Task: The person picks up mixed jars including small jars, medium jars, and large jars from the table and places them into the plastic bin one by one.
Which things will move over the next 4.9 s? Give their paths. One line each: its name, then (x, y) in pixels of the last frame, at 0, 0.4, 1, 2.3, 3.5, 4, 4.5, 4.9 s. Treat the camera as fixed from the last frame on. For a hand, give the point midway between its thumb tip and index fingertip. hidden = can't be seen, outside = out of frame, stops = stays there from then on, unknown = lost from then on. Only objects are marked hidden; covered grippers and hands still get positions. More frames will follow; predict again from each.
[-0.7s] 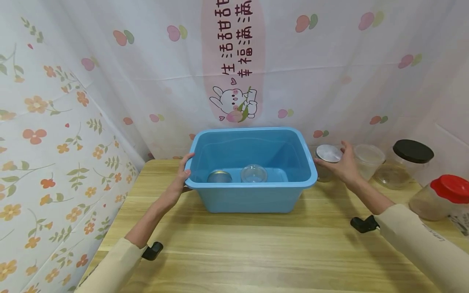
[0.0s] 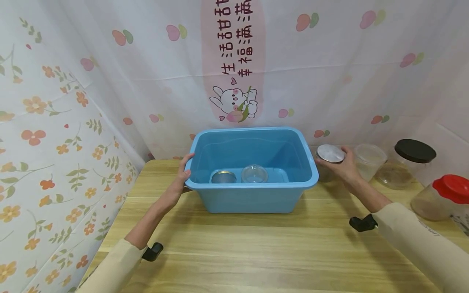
clear jar with silver lid: (328, 164) (328, 164) (329, 164) (334, 161) (336, 153) (337, 148) (339, 144) (341, 139)
right hand: (334, 153) (331, 153) (332, 154) (340, 151) (343, 143) (342, 139) (344, 134) (347, 128)

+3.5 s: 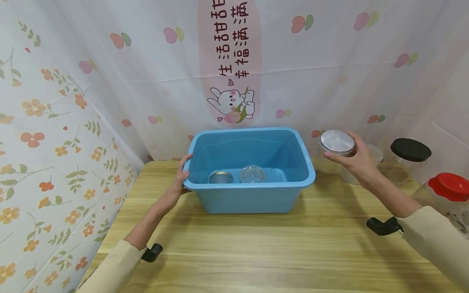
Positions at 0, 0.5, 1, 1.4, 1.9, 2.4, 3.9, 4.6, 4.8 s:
clear jar with silver lid: (333, 152) (333, 148) (335, 144) (337, 138) (336, 133) (331, 129) (305, 123) (284, 134) (280, 138)
right hand: (339, 142) (339, 138) (340, 134) (342, 128) (341, 121) (335, 117) (305, 114) (275, 135) (270, 139)

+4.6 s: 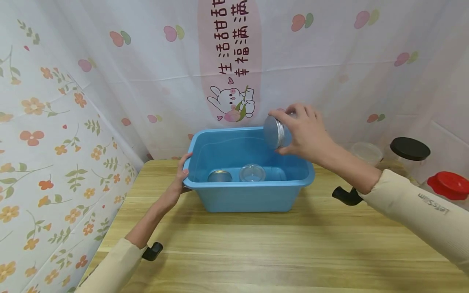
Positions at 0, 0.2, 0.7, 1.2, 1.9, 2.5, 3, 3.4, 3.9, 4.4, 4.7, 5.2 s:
clear jar with silver lid: (284, 133) (280, 137) (276, 157) (276, 171) stops
right hand: (275, 133) (270, 138) (263, 143) (298, 133) (327, 130) (361, 125) (374, 132) (376, 139) (375, 145) (376, 146) (376, 147) (374, 150)

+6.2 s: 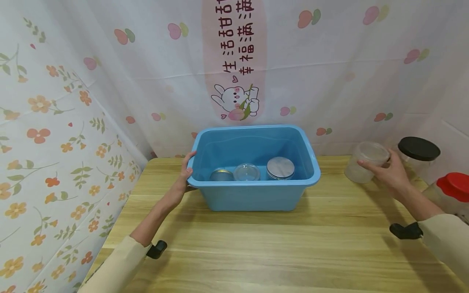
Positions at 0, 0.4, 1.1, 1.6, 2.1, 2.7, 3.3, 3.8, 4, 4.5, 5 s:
frosted jar with translucent lid: (366, 162) (366, 162) (364, 157) (364, 152) (364, 148) (364, 149) (365, 151) (364, 149) (364, 148) (364, 142) (364, 139)
right hand: (370, 154) (369, 155) (371, 149) (373, 142) (371, 138) (371, 140) (372, 142) (371, 140) (371, 139) (372, 133) (373, 130)

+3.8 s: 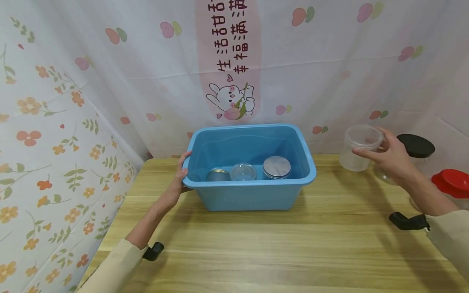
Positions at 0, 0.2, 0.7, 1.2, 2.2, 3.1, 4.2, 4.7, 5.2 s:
frosted jar with translucent lid: (360, 147) (360, 147) (359, 140) (360, 137) (361, 135) (343, 118) (284, 123) (267, 154) (248, 168)
right hand: (367, 138) (367, 137) (367, 131) (369, 128) (369, 127) (348, 110) (277, 123) (261, 145) (282, 142)

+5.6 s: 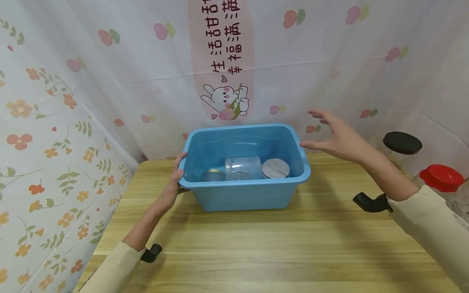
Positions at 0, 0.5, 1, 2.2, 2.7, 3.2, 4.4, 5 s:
clear jar with red lid: (435, 183) (435, 183) (435, 183) (435, 183) (435, 183) (430, 184) (428, 182) (419, 175)
right hand: (308, 128) (345, 128) (374, 134) (437, 140) (446, 148) (445, 164) (436, 168) (425, 161)

